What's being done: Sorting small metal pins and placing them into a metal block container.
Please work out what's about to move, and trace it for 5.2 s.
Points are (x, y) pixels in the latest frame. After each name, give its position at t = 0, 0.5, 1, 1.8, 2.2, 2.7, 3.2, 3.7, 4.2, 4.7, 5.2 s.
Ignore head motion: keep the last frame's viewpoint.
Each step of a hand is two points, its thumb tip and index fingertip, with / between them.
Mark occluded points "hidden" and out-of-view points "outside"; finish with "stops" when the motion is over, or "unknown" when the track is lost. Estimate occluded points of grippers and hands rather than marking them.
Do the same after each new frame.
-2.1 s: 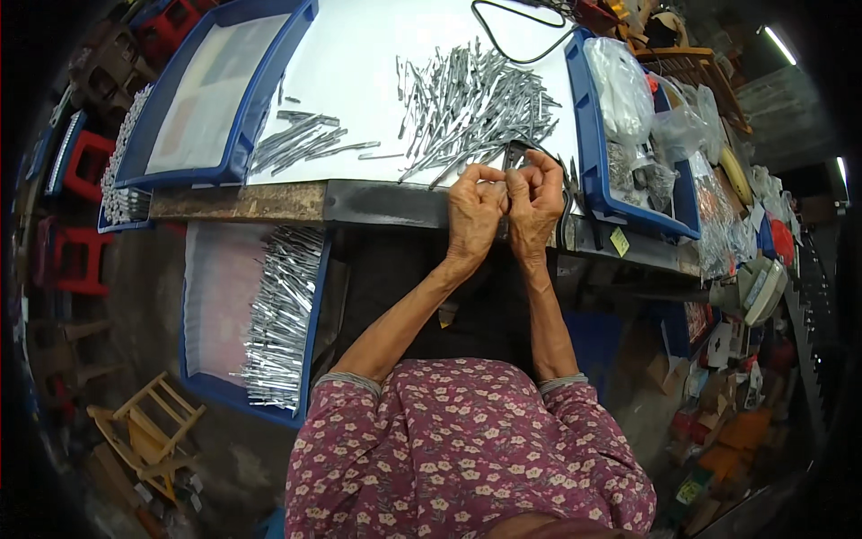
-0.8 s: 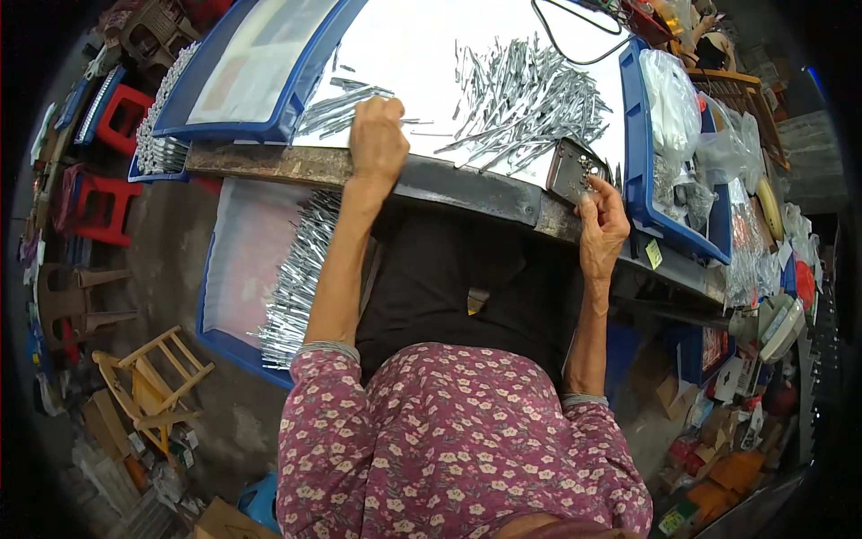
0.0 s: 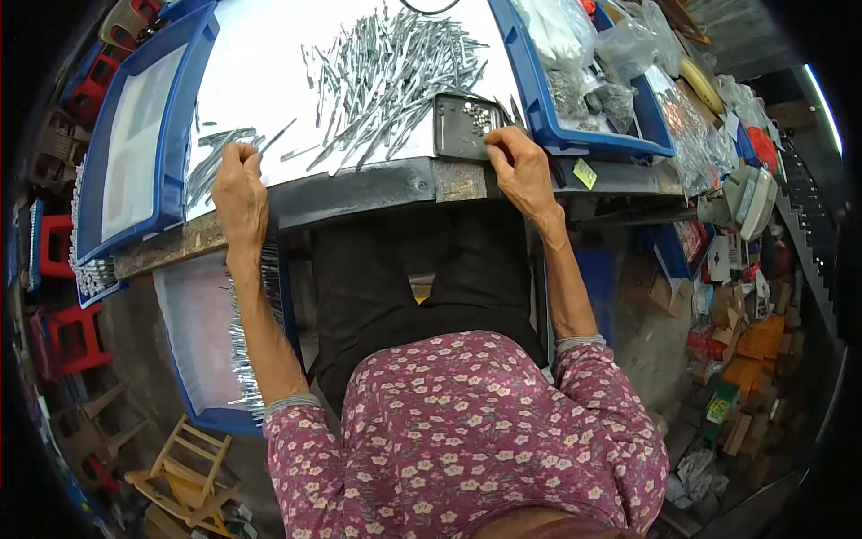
thin silver metal pin: (275, 137) (357, 179) (351, 182) (397, 149) (414, 132) (444, 144) (445, 139) (446, 140) (447, 148) (443, 148) (450, 149)
left hand: (255, 156)/(253, 159) (343, 179)/(341, 179) (371, 183)/(364, 179) (402, 164)/(396, 159) (422, 146)/(417, 148) (440, 149)/(452, 151) (444, 154)/(448, 160) (447, 158)/(446, 163) (442, 159)/(432, 161) stops
right hand: (496, 145)/(495, 140) (474, 140)/(475, 133) (472, 135)/(475, 131) (481, 130)/(481, 127) (480, 133)/(474, 129) (463, 143)/(460, 134) (455, 145)/(455, 139) (455, 146)/(457, 141) (454, 147)/(462, 135) (450, 151)/(456, 136) (461, 155)/(464, 131)

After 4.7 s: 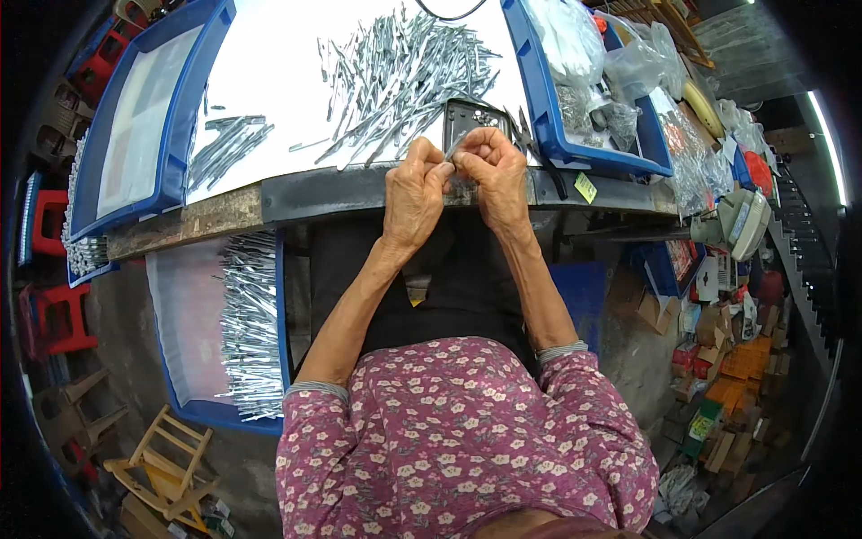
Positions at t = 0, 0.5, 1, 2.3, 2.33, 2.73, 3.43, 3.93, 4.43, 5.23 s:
thin silver metal pin: (453, 152) (459, 153) (448, 146) (441, 146) (441, 146) (442, 148) (440, 151) (439, 148) (437, 142) (450, 136)
left hand: (446, 166)/(438, 169) (448, 165)/(439, 168) (441, 162)/(439, 167) (435, 162)/(436, 156) (435, 162)/(436, 156) (434, 159)/(434, 156) (430, 159)/(431, 156) (432, 157)/(435, 156) (426, 149)/(432, 149) (443, 148)/(445, 146)
right hand: (458, 156)/(465, 142) (469, 161)/(473, 137) (474, 141)/(472, 124) (468, 139)/(471, 139) (464, 143)/(468, 143) (447, 158)/(453, 146) (447, 157)/(454, 144) (445, 154)/(456, 131) (446, 143)/(450, 128) (455, 132)/(452, 127)

